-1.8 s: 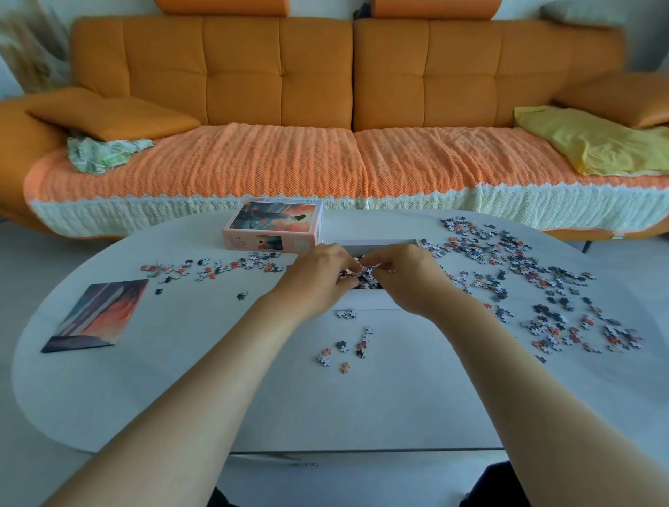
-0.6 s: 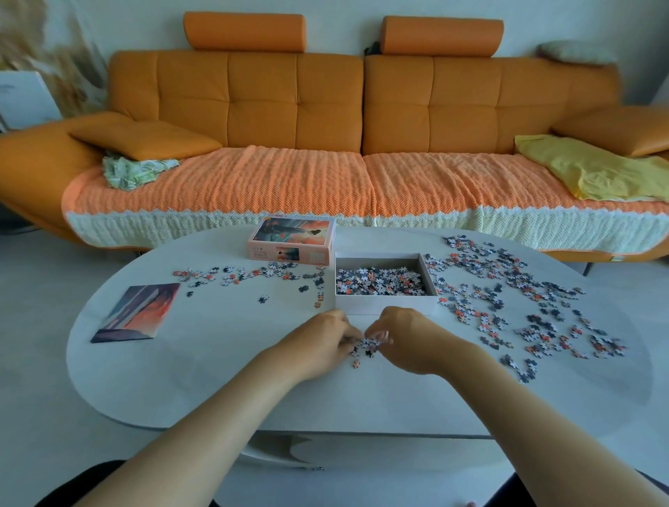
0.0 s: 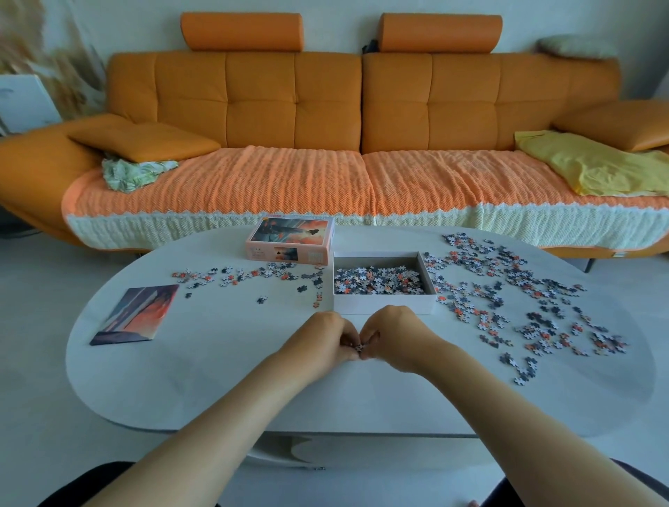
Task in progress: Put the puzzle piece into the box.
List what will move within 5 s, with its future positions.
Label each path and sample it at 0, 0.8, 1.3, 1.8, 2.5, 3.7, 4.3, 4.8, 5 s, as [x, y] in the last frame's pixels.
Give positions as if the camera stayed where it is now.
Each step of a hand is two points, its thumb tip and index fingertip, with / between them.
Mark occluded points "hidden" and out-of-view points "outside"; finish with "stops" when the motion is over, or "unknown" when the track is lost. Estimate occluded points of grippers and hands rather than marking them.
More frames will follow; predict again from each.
small bunch of puzzle pieces: [359, 348] [368, 273] [356, 346] [357, 348] hidden hidden hidden hidden hidden
left hand: [358, 353]/[361, 347] [367, 278]/[372, 269] [358, 324]/[362, 316] [347, 349]/[350, 345] [350, 298]/[355, 293] [221, 295]/[199, 273] [154, 295]/[151, 282] [162, 289]/[160, 271] [223, 292]/[216, 269]
right hand: [363, 352]/[361, 346] [378, 275]/[370, 269] [367, 327]/[359, 322] [369, 347]/[368, 345] [373, 302]/[370, 304] [255, 301]/[264, 273] [171, 284]/[174, 260] [193, 301]/[190, 281] [223, 290]/[218, 287]

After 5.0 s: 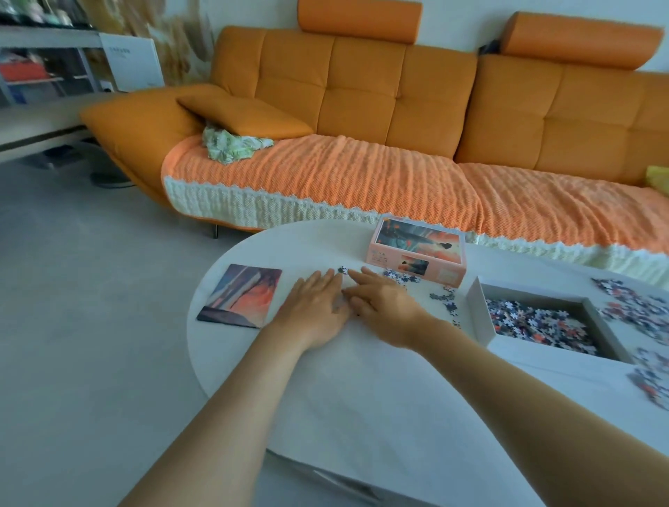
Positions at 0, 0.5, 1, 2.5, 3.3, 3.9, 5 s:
bunch of puzzle pieces: [387, 280] [383, 303] [401, 307] [393, 320] [463, 400] [570, 431] [547, 416]
left hand: [349, 298]/[338, 268] [384, 290]/[371, 261] [401, 292]/[408, 281] [402, 316]/[397, 274] [484, 411]/[462, 346] [592, 439]/[566, 368] [544, 412]/[543, 381]
right hand: [352, 296]/[341, 289] [396, 288]/[386, 288] [419, 296]/[409, 299] [411, 305]/[413, 284] [471, 398]/[456, 352] [587, 388]/[564, 372] [554, 409]/[537, 379]

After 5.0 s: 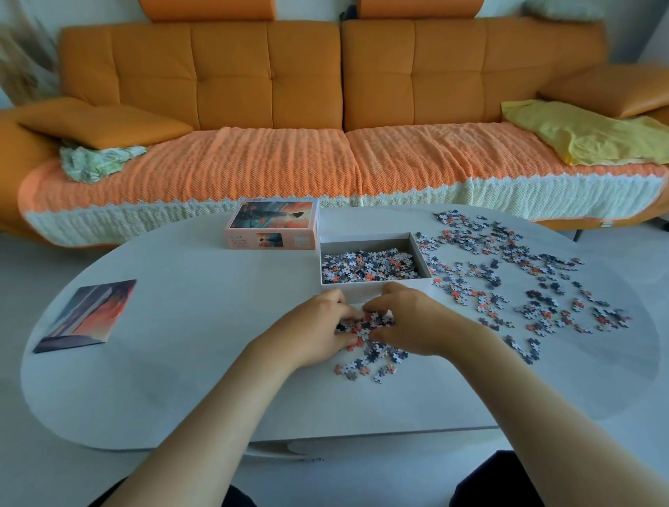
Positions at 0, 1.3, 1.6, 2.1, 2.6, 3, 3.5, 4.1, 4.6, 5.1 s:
bunch of puzzle pieces: [368, 340] [368, 349] [368, 349] [371, 352] [372, 344] [372, 332] [361, 331] [356, 299] [363, 327] [363, 327]
left hand: [360, 337]/[365, 312] [364, 287]/[363, 264] [358, 280]/[361, 266] [364, 339]/[370, 315] [355, 349]/[360, 310] [371, 341]/[375, 323] [352, 345]/[353, 311] [357, 308]/[357, 296] [360, 265]/[361, 255] [364, 339]/[355, 310]
right hand: [368, 333]/[362, 312] [373, 269]/[378, 279] [379, 264]/[365, 263] [399, 323]/[364, 318] [391, 352]/[393, 327] [368, 357]/[371, 324] [362, 344]/[362, 311] [365, 305]/[362, 305] [374, 265]/[362, 255] [392, 320]/[368, 306]

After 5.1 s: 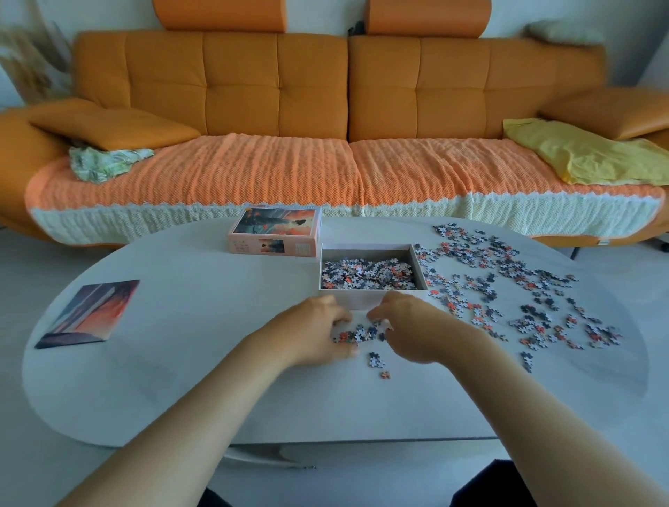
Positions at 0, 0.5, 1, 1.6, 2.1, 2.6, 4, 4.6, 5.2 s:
bunch of puzzle pieces: [362, 335] [379, 339] [368, 345] [365, 338] [362, 339] [361, 296] [355, 343] stops
left hand: [360, 347]/[353, 317] [387, 355]/[377, 332] [351, 353]/[356, 330] [374, 355]/[361, 349] [365, 348]/[364, 335] [360, 300]/[365, 294] [350, 359]/[349, 329] [344, 341]/[356, 342] [338, 341]/[347, 339]
right hand: [389, 329]/[365, 314] [391, 362]/[383, 327] [397, 327]/[378, 319] [366, 356]/[375, 344] [371, 352]/[370, 345] [367, 307]/[364, 302] [360, 360]/[359, 331] [362, 343]/[360, 344] [383, 268]/[376, 265]

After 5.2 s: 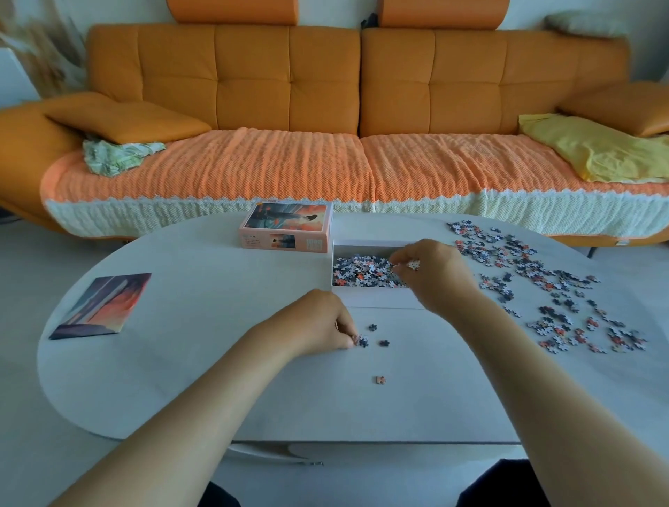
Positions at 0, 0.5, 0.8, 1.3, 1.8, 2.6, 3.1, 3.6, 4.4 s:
large pile of puzzle pieces: [554, 324] [554, 324] [554, 324] [554, 324] [554, 324] [554, 324] [554, 324] [554, 324] [530, 345]
left hand: [350, 339]/[359, 338] [354, 337]/[353, 332] [357, 291]/[357, 292] [353, 264]/[362, 261] [356, 292]/[363, 284] [363, 341]/[362, 338] [365, 271]/[365, 261] [380, 295]/[377, 269] [562, 395]/[516, 306]
right hand: [397, 266]/[391, 263] [381, 347]/[381, 343] [376, 326]/[366, 318] [396, 265]/[388, 264] [387, 282]/[373, 284] [383, 354]/[379, 351] [398, 264]/[390, 263] [386, 281]/[381, 292] [520, 322]/[520, 296]

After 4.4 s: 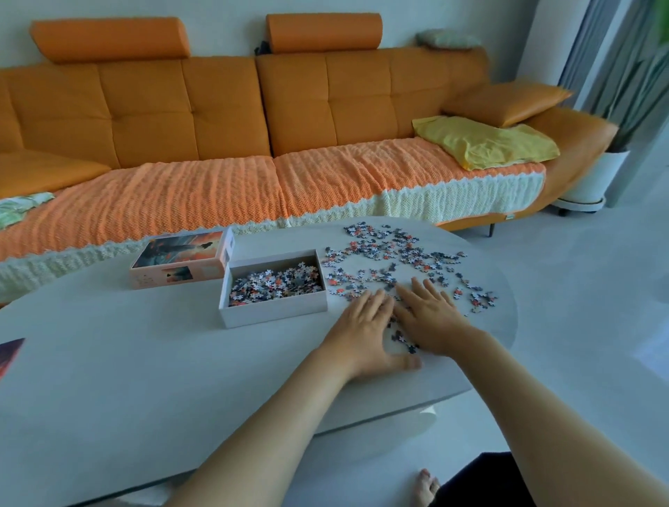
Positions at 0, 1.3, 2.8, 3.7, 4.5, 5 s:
large pile of puzzle pieces: [402, 324] [406, 307] [285, 358] [283, 359] [254, 347] [273, 344]
left hand: [423, 361]/[390, 292] [421, 305]/[402, 261] [299, 372]/[289, 318] [252, 318]/[234, 278] [259, 358]/[252, 307] [271, 339]/[274, 314]
right hand: [396, 305]/[398, 282] [423, 283]/[425, 266] [292, 342]/[293, 327] [292, 309]/[281, 288] [255, 334]/[255, 312] [277, 339]/[272, 320]

